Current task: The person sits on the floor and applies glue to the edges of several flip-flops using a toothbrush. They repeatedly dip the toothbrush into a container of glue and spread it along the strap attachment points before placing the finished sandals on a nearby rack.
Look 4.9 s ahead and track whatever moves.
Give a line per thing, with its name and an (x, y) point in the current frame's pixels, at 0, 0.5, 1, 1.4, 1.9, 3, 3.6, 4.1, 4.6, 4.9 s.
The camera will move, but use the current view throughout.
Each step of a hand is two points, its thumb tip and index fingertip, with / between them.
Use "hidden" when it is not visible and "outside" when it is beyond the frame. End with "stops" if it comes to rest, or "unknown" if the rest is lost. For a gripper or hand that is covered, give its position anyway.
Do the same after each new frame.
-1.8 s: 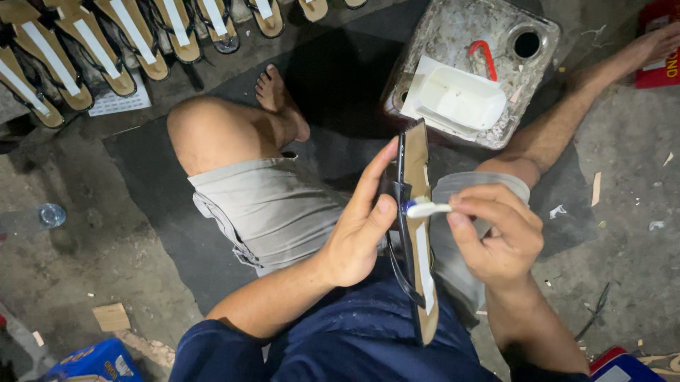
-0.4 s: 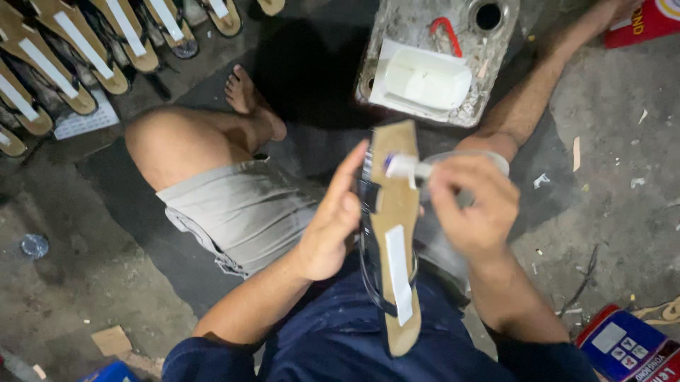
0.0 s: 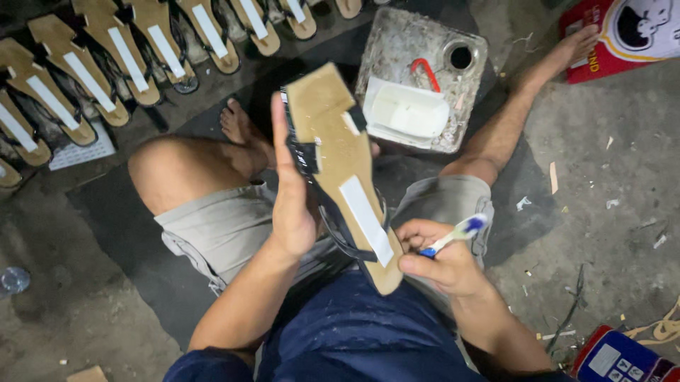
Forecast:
white and blue toothbrush: (448, 239) (409, 217) (448, 107) (452, 164) (417, 176) (409, 215) (405, 230) (411, 225) (409, 237) (400, 242)
black sandal with tan underside: (342, 178) (334, 143) (340, 163) (364, 168) (387, 183) (364, 157) (344, 155) (356, 158) (350, 164) (349, 160)
left hand: (279, 178)/(286, 110) (305, 189)/(364, 166) (306, 178)/(355, 178) (320, 186)/(373, 186) (344, 209)/(391, 203) (336, 214)/(359, 160) (322, 210)/(335, 149) (332, 215)/(351, 157) (322, 202)/(345, 153) (321, 198)/(341, 151)
right hand: (404, 261)/(394, 239) (381, 228)/(380, 206) (429, 109)/(430, 104) (453, 170)/(452, 159) (418, 177)/(422, 167) (408, 219)/(411, 209) (404, 232)/(408, 222) (411, 227)/(417, 217) (405, 237)/(411, 229) (399, 241)/(404, 233)

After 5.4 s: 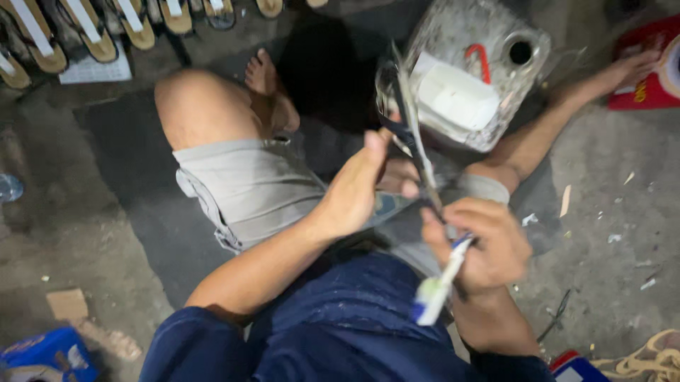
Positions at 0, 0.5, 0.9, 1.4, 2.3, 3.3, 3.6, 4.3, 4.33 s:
white and blue toothbrush: (450, 272) (534, 220) (492, 109) (549, 124) (432, 222) (466, 156) (470, 160) (469, 176) (468, 177)
black sandal with tan underside: (414, 149) (429, 165) (394, 162) (373, 152) (399, 159) (410, 200) (409, 217) (402, 221) (401, 220)
left hand: (386, 147)/(411, 135) (420, 194)/(410, 166) (395, 190)/(376, 156) (373, 178)/(361, 156) (393, 184)/(391, 192) (394, 206)/(410, 143) (394, 209)/(420, 150) (397, 202)/(426, 141) (397, 202)/(425, 141)
right hand: (428, 213)/(455, 211) (470, 196)/(492, 187) (499, 121)/(501, 111) (507, 120)/(511, 115) (432, 224)/(436, 214) (464, 169)/(477, 158) (468, 169)/(482, 158) (476, 176)/(484, 172) (475, 177)/(483, 172)

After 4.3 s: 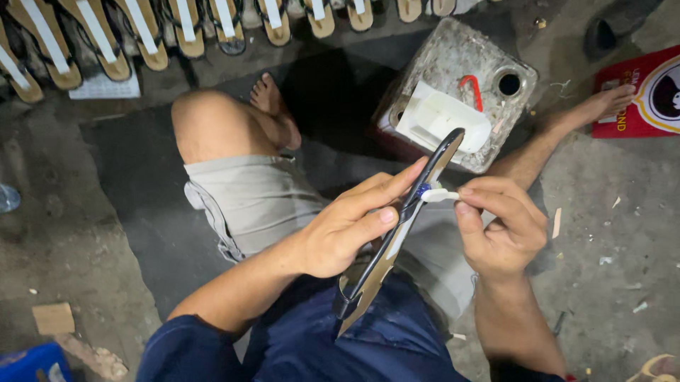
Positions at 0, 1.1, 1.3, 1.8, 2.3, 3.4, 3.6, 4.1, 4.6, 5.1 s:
white and blue toothbrush: (457, 196) (442, 198) (448, 206) (482, 153) (518, 142) (438, 226) (439, 214) (431, 236) (427, 264) (431, 272)
black sandal with tan underside: (396, 233) (396, 244) (400, 244) (379, 231) (369, 226) (401, 251) (403, 255) (410, 233) (418, 216) (423, 213)
left hand: (393, 216)/(417, 162) (384, 199)/(389, 209) (387, 200)/(393, 211) (363, 179)/(379, 184) (355, 176)/(374, 182) (382, 200)/(395, 208) (384, 204)/(398, 213) (379, 198)/(392, 201) (374, 192)/(384, 197) (369, 188)/(383, 196)
right hand: (463, 197)/(470, 192) (449, 198)/(454, 194) (452, 202)/(459, 198) (489, 165)/(489, 157) (491, 146)/(494, 140) (444, 224)/(447, 218) (448, 216)/(450, 208) (433, 238)/(439, 232) (429, 266)/(436, 257) (433, 269)/(439, 262)

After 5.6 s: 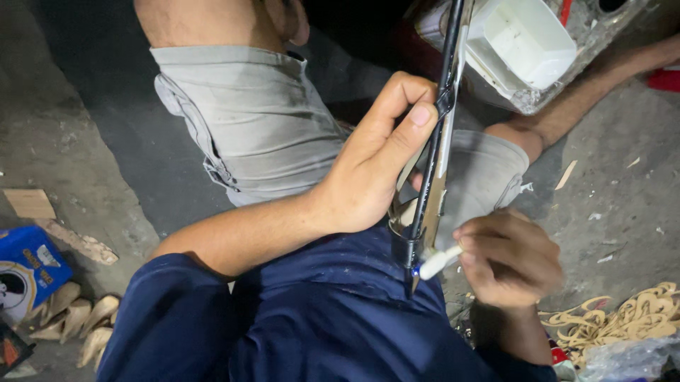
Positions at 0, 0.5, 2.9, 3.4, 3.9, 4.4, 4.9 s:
white and blue toothbrush: (455, 251) (532, 112) hidden (478, 28) (430, 111) (479, 148) (523, 206)
black sandal with tan underside: (436, 149) (391, 89) hidden outside stops
black sandal with tan underside: hidden hidden hidden hidden hidden (491, 36) (536, 122)
left hand: (426, 112)/(435, 127) (378, 129)/(361, 43) unknown
right hand: (462, 243)/(470, 240) (515, 164)/(490, 125) unknown

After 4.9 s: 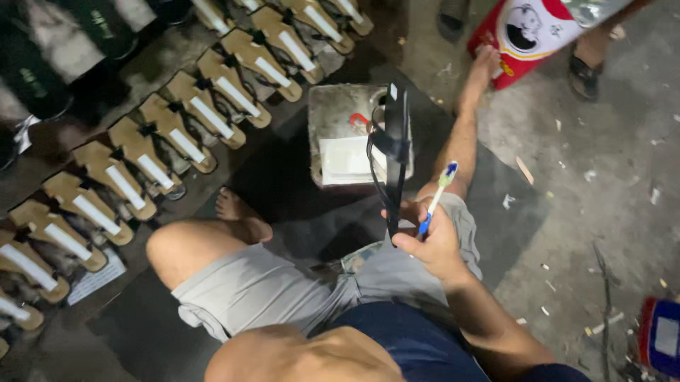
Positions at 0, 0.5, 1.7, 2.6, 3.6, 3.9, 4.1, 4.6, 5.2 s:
white and blue toothbrush: (436, 198) (435, 207) (409, 170) (369, 212) (371, 224) (377, 218) (373, 222) (380, 232) (379, 232)
black sandal with tan underside: (393, 157) (372, 164) (285, 209) (310, 197) (331, 220) (335, 230) (338, 232) (335, 231) (347, 253)
left hand: outside/(378, 369) (347, 191)/(307, 114) (308, 233)/(267, 213) (332, 245)/(326, 236) (343, 258)/(315, 225) (349, 267)/(312, 221) (353, 272)/(317, 218) (352, 277)/(312, 210) (342, 289)/(322, 206)
right hand: (394, 237)/(418, 218) (399, 251)/(420, 222) (413, 173)/(412, 165) (375, 215)/(375, 207) (372, 228)/(374, 217) (378, 222)/(380, 211) (376, 224)/(377, 212) (380, 233)/(383, 222) (380, 231)/(380, 222)

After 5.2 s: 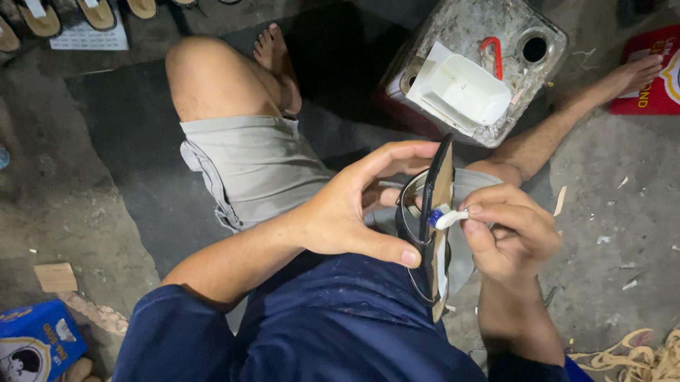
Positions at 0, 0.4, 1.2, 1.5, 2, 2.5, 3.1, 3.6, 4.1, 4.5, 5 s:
white and blue toothbrush: (465, 214) (463, 223) (474, 233) (473, 210) (454, 174) (508, 211) (483, 132) (515, 120) (466, 178) (456, 195) (453, 226)
black sandal with tan underside: (436, 225) (431, 231) (425, 221) (434, 235) (409, 233) (403, 118) (388, 124) (387, 145) (432, 177) (427, 168) (424, 151)
left hand: (410, 260)/(431, 154) (404, 250)/(428, 148) (400, 227)/(415, 133) (404, 246)/(429, 149) (366, 223)/(408, 141) (344, 108)/(369, 73) (368, 166)/(393, 140) (365, 165)/(388, 156) (400, 213)/(411, 215) (400, 210)/(416, 210) (399, 204)/(413, 202)
right hand: (464, 214)/(478, 207) (464, 224)/(477, 215) (479, 231)/(486, 224) (478, 211)/(483, 200) (460, 188)/(471, 185) (439, 229)/(439, 204) (485, 149)/(493, 135) (515, 128)/(516, 123) (465, 184)/(474, 171) (460, 196)/(469, 188) (456, 223)/(461, 215)

